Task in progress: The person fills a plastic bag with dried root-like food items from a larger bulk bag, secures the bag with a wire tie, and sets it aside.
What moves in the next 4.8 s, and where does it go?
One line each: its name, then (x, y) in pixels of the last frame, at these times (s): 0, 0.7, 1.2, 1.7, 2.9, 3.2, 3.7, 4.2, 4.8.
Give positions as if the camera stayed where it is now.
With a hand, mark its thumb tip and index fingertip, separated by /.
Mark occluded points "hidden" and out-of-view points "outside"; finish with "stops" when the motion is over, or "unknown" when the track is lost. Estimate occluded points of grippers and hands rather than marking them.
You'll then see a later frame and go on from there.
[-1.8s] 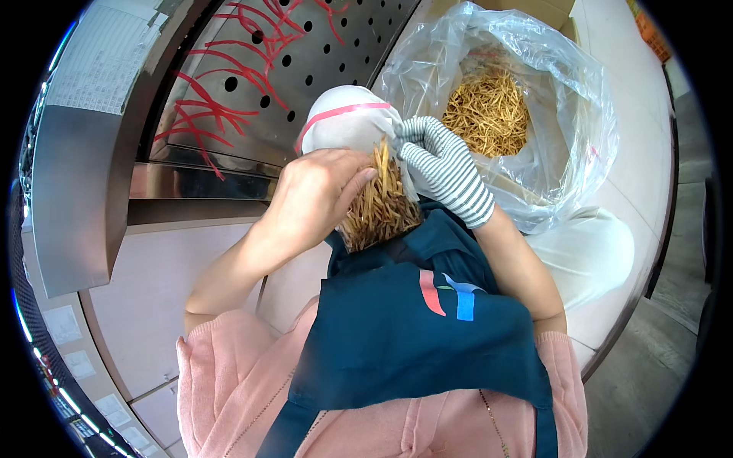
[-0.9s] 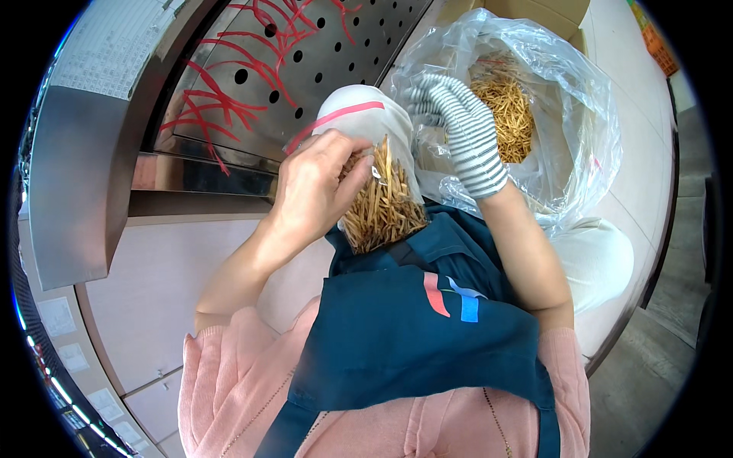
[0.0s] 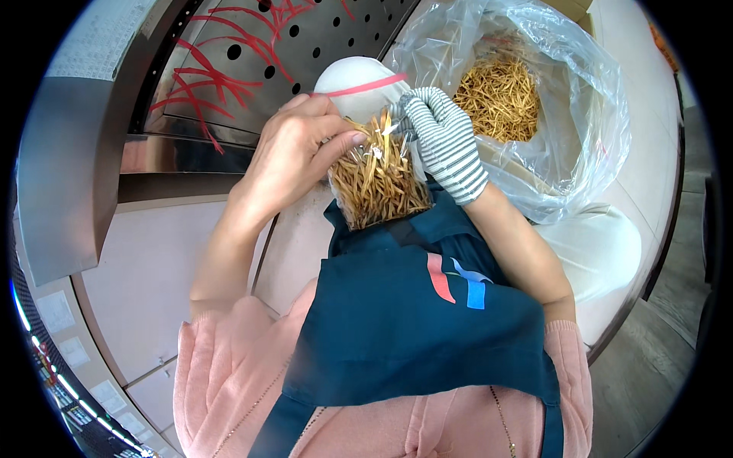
red peel-off strip: (362, 88) (379, 80) (396, 74) (329, 63) hidden hidden hidden hidden hidden
left hand: (355, 142)/(348, 137) (363, 109)/(355, 99) (399, 90)/(401, 81) (300, 19)/(308, 20) (296, 116)/(297, 102) (339, 122)/(338, 109) (340, 114)/(341, 107) (322, 130)/(328, 124) (337, 137)/(338, 139)
right hand: (408, 105)/(400, 108) (407, 107)/(400, 96) (401, 118)/(407, 87) (411, 123)/(408, 97) (424, 116)/(417, 112) (422, 112)/(414, 109) (424, 108)/(417, 102) (432, 118)/(421, 111) (415, 132)/(409, 126)

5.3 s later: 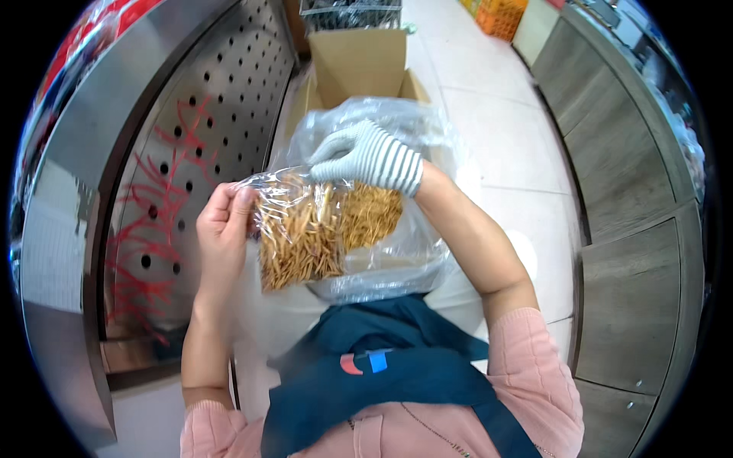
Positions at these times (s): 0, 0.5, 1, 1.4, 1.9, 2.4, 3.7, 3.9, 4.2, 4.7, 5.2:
filled clear bag of dried strips: (300, 229) (356, 174) (406, 94) (367, 108) (367, 108) (367, 108) (367, 108) (367, 108) (367, 108) hidden hidden
left hand: (249, 188)/(259, 193) (295, 112)/(303, 120) (367, 202)/(368, 195) (359, 223)/(360, 217) (356, 236)/(356, 230) (347, 227)/(346, 222) (326, 145)/(345, 164) (334, 166)/(338, 164) (348, 181)/(351, 176) (335, 170)/(332, 158) (339, 179)/(339, 176)
right hand: (317, 181)/(314, 167) (380, 102)/(367, 102) (394, 79)/(385, 83) (467, 88)/(466, 94) (454, 211)/(462, 214) (442, 208)/(444, 210) (407, 173)/(394, 168) (380, 198)/(377, 181) (348, 192)/(350, 193) (333, 215)/(356, 183) (376, 178)/(384, 170)

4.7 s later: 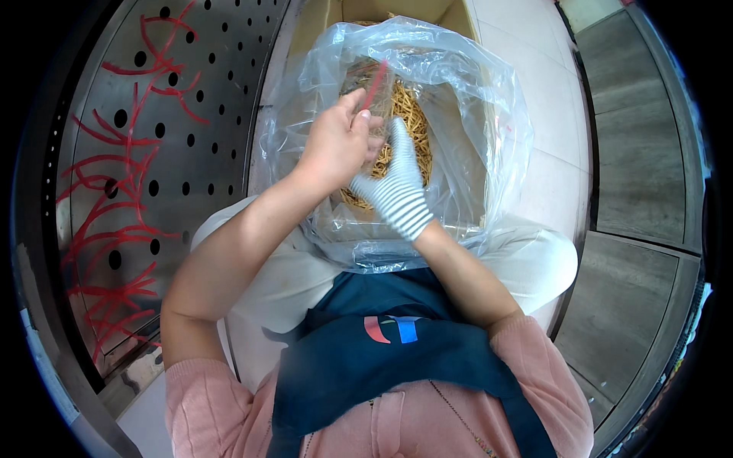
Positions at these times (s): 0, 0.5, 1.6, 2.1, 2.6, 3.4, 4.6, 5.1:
empty clear bag with red strip: (369, 112) (398, 127) (379, 120) (392, 123) (403, 149) (341, 94) (334, 63) (337, 54)
left hand: (370, 113)/(362, 93) (374, 126)/(372, 120) (372, 103)/(373, 97) (371, 108)/(368, 117) (388, 141)/(390, 133) (310, 97)/(328, 68) (313, 105)/(331, 82) (320, 110)/(338, 86)
right hand: (357, 167)/(387, 127) (418, 127)/(428, 118) (369, 153)/(393, 119) (398, 134)/(412, 126) (394, 143)/(390, 161) (381, 137)/(386, 126) (390, 126)/(410, 106) (383, 132)/(402, 102)

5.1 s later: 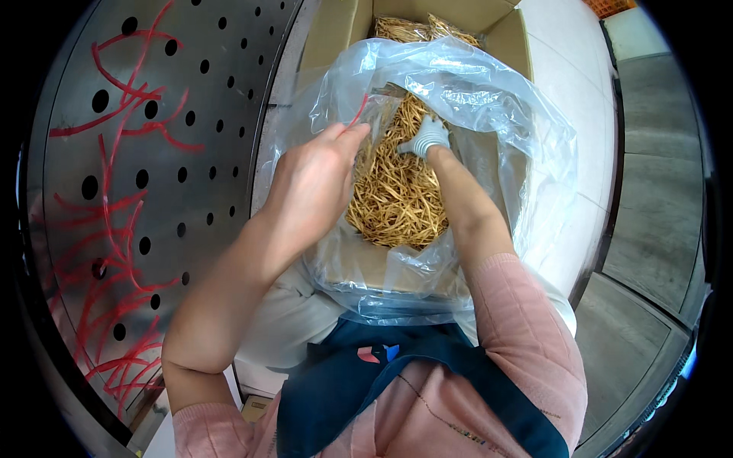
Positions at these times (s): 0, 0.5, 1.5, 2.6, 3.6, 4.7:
empty clear bag with red strip: (369, 132) (391, 176) (458, 217) stops
bunch of dried yellow strips: hidden (385, 197) (423, 180) (395, 191) (410, 177) (415, 183)
left hand: (338, 162)/(363, 130) (357, 159)/(382, 129) (453, 217)/(437, 173) (392, 147)/(399, 167) (442, 205)/(438, 182) (444, 214)/(435, 184)
right hand: (406, 149)/(432, 117) (410, 217)/(412, 190) (399, 220)/(410, 178) (394, 230)/(400, 197) (398, 212)/(399, 189) (427, 208)/(424, 199)

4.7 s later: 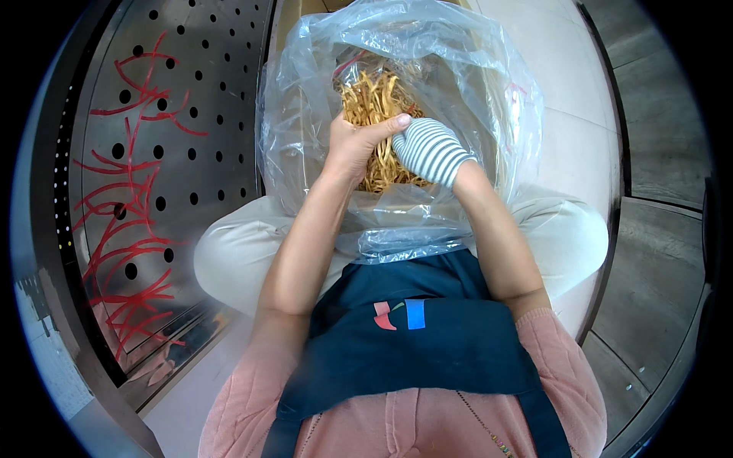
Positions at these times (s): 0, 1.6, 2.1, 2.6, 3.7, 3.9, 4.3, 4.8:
bunch of dried yellow strips: (374, 109) (410, 119) (459, 107) (458, 105) (453, 109) (439, 113) (413, 118) (397, 122)
left hand: (403, 120)/(392, 104) (358, 88)/(372, 113) (390, 80)/(384, 87) (429, 189)/(422, 156) (379, 114)/(374, 109) (394, 104)/(384, 97) (412, 106)/(398, 104) (367, 79)/(377, 88)
right hand: (394, 128)/(396, 129) (391, 132)/(382, 114) (440, 104)/(435, 96) (445, 96)/(441, 89) (436, 105)/(432, 101) (428, 110)/(414, 98) (404, 134)/(390, 112) (384, 151)/(381, 127)

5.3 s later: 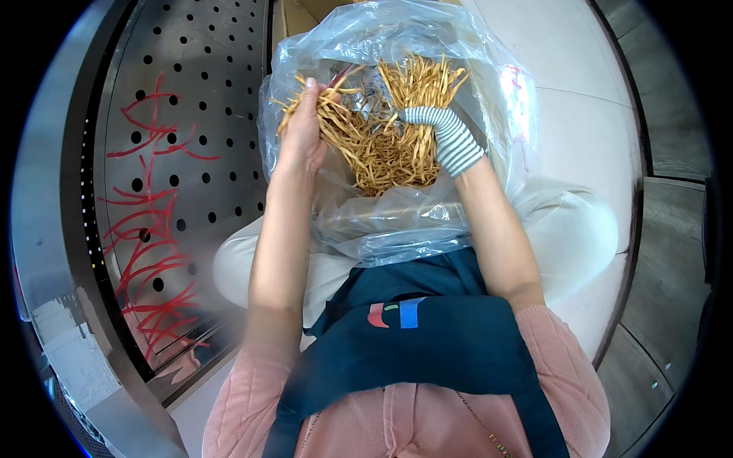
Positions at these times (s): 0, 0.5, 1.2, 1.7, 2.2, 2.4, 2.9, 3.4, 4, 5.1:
bunch of dried yellow strips: (419, 109) (400, 117) (405, 119) (380, 111) (322, 119) (354, 121) (400, 127) (456, 99) (446, 102) (439, 104)
left hand: (311, 81)/(328, 91) (377, 86)/(381, 94) (278, 73)/(299, 83) (413, 116)/(394, 100) (317, 89)/(325, 87) (362, 101)/(365, 96) (385, 68)/(393, 82) (410, 175)/(405, 154) (393, 161)/(389, 148) (355, 134)/(359, 117)
right hand: (403, 118)/(395, 107) (380, 145)/(372, 115) (388, 147)/(380, 122) (366, 136)/(368, 114) (402, 145)/(406, 129) (387, 103)/(387, 92) (383, 131)/(376, 113) (455, 89)/(432, 77) (445, 93)/(427, 77) (432, 93)/(422, 86)

